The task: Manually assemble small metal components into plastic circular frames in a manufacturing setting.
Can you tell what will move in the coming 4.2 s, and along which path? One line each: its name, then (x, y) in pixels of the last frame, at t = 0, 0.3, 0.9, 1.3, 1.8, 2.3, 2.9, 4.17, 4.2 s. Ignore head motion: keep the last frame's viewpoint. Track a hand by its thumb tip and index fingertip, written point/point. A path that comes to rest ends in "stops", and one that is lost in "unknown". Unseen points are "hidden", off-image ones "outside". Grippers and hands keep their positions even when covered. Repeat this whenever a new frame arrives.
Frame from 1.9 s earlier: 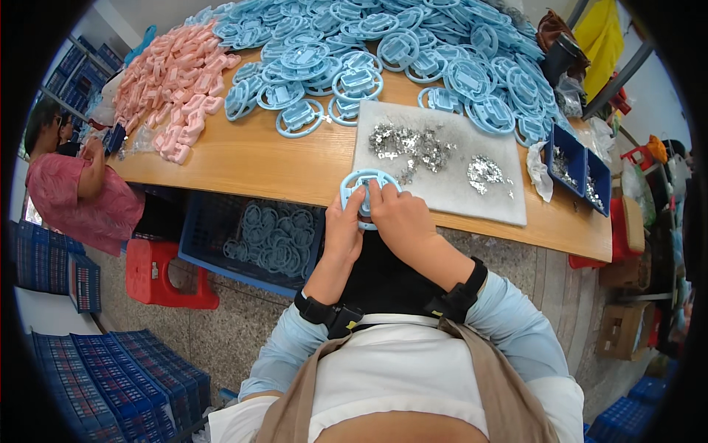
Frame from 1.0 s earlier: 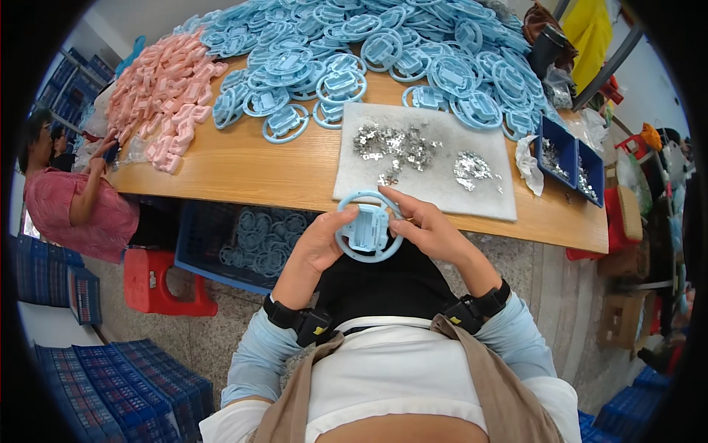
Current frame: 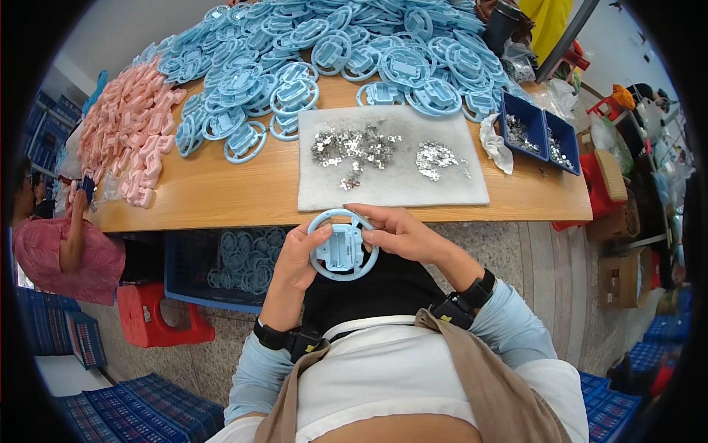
light blue circular plastic frame: (343, 245) (345, 243) (352, 234) (340, 233) (360, 224) (355, 227) (357, 201) (363, 191) (363, 192)
thin metal tweezers: hidden hidden (410, 149) (388, 158) (353, 174) (362, 183) (387, 181) (388, 161) (388, 160)
left hand: (327, 225)/(337, 219) (332, 225)/(341, 221) (338, 217)/(344, 212) (328, 211)/(335, 201) (347, 189)/(355, 185) (354, 196)/(354, 194) (356, 180)/(355, 172) (351, 168)/(352, 153) (351, 168)/(351, 152)
right hand: (364, 234)/(346, 205) (368, 233)/(350, 204) (404, 154)/(397, 146) (390, 144)/(390, 142) (365, 182)/(369, 177) (364, 195)/(366, 187) (378, 188)/(376, 177) (375, 174)/(372, 156) (373, 174)/(370, 156)

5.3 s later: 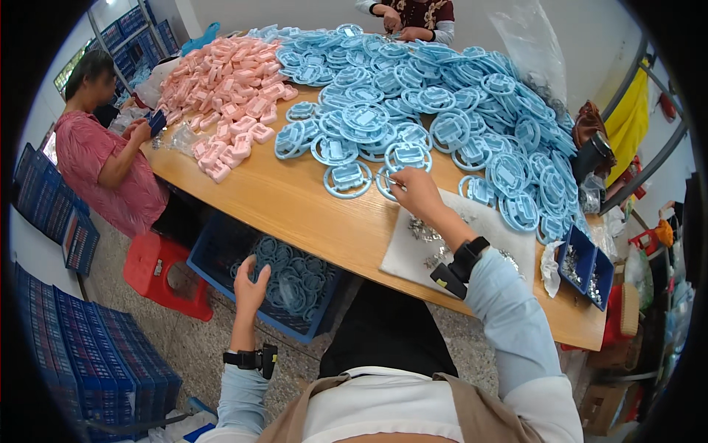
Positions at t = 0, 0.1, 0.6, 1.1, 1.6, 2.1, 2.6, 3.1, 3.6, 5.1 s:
light blue circular plastic frame: (347, 178) (347, 178) (351, 178) (354, 184) (400, 254) (393, 246) (402, 263) (397, 264) (398, 264) (405, 264)
thin metal tweezers: (393, 182) (387, 177) (369, 178) (412, 188) (467, 257) (475, 263) (421, 251) (395, 259) (398, 255) (409, 236)
left hand: (267, 265)/(259, 260) (274, 247)/(266, 239) (355, 194)/(347, 163) (361, 192)/(360, 163) (384, 265)/(415, 237) (397, 261)/(389, 219) (402, 282)/(398, 227) (405, 280)/(402, 234) (403, 281)/(402, 246) (401, 260)/(398, 238)
right hand: (394, 186)/(393, 182) (390, 181)/(389, 179) (378, 181)/(380, 181) (413, 194)/(417, 195) (474, 268)/(479, 269) (472, 265)/(473, 261) (424, 254)/(426, 247) (411, 255)/(409, 248) (411, 258)/(408, 250) (412, 248)/(412, 243)

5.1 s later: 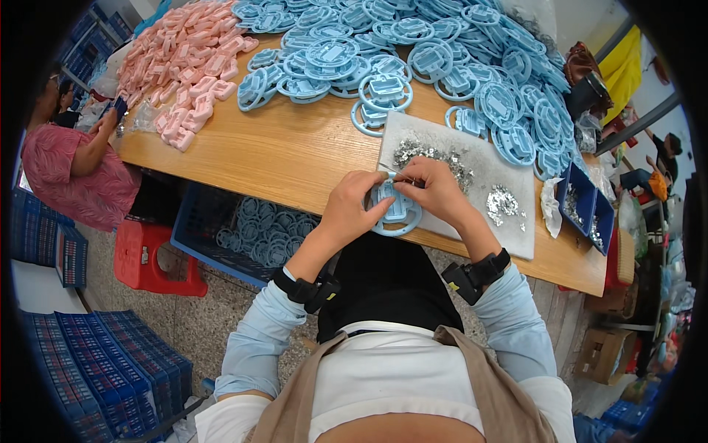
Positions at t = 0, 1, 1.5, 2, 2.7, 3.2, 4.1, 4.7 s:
light blue circular plastic frame: (394, 206) (393, 207) (394, 206) (395, 207) (392, 201) (390, 198) (398, 251) (413, 268)
thin metal tweezers: (396, 174) (385, 187) (401, 178) (397, 176) hidden hidden (426, 215) (445, 222)
left hand: (390, 201)/(383, 177) (389, 203)/(388, 184) (389, 205)/(387, 186) (389, 211)/(388, 187) (398, 217)/(386, 179) (392, 212)/(385, 178) (400, 244)/(396, 230) (405, 264)/(410, 250)
right hand: (400, 187)/(400, 182) (401, 189)/(402, 188) (401, 188)/(401, 188) (400, 188)/(401, 189) (410, 218)/(400, 191) (399, 217)/(399, 193) (410, 237)/(411, 213) (445, 234)/(439, 213)

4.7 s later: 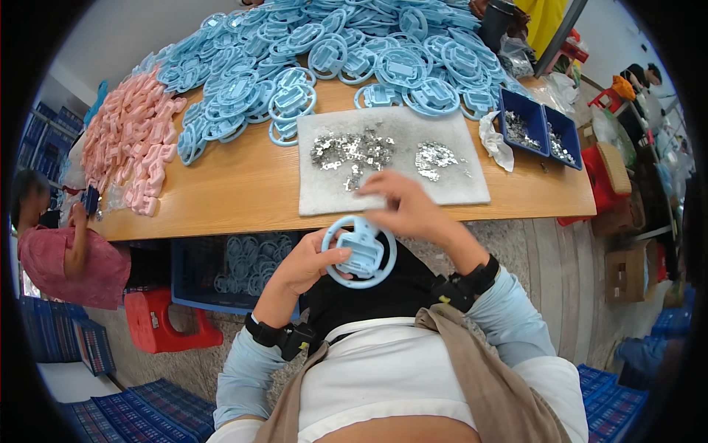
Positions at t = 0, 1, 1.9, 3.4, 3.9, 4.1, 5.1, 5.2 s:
light blue circular plastic frame: (358, 251) (316, 227) (316, 240) (325, 221) (317, 213) (318, 212) (318, 215) (326, 221)
thin metal tweezers: (374, 197) (413, 150) (410, 142) (335, 240) hidden hidden (340, 193) (350, 193)
left hand: (346, 250)/(353, 236) (295, 223)/(304, 212) (297, 235)/(305, 221) (309, 198)/(321, 196) (301, 195)/(311, 194) (301, 195)/(311, 194) (302, 199)/(309, 193) (307, 204)/(315, 196)
right hand: (378, 209)/(366, 191) (419, 160)/(423, 157) (421, 147)/(426, 147) (338, 222)/(326, 200) (344, 217)/(323, 198) (344, 215)/(320, 198) (343, 203)/(338, 178) (341, 205)/(339, 185)

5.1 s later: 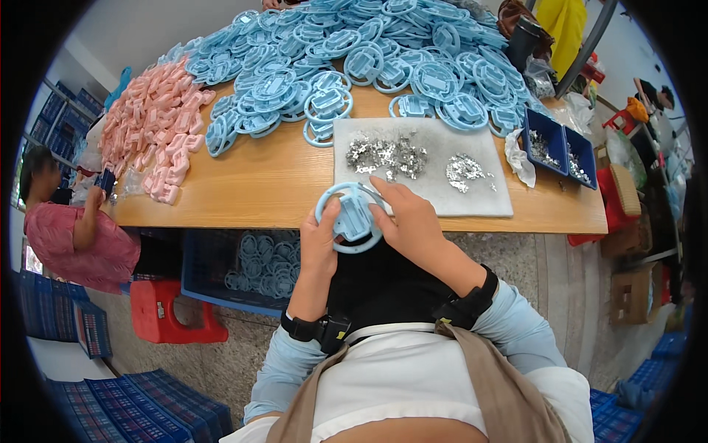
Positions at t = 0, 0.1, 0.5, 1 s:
thin metal tweezers: (375, 197) (384, 198) (389, 200) (413, 128)
right hand: (377, 207)/(374, 182) (375, 209)/(373, 189) (381, 215)/(376, 200) (421, 138)/(418, 133)

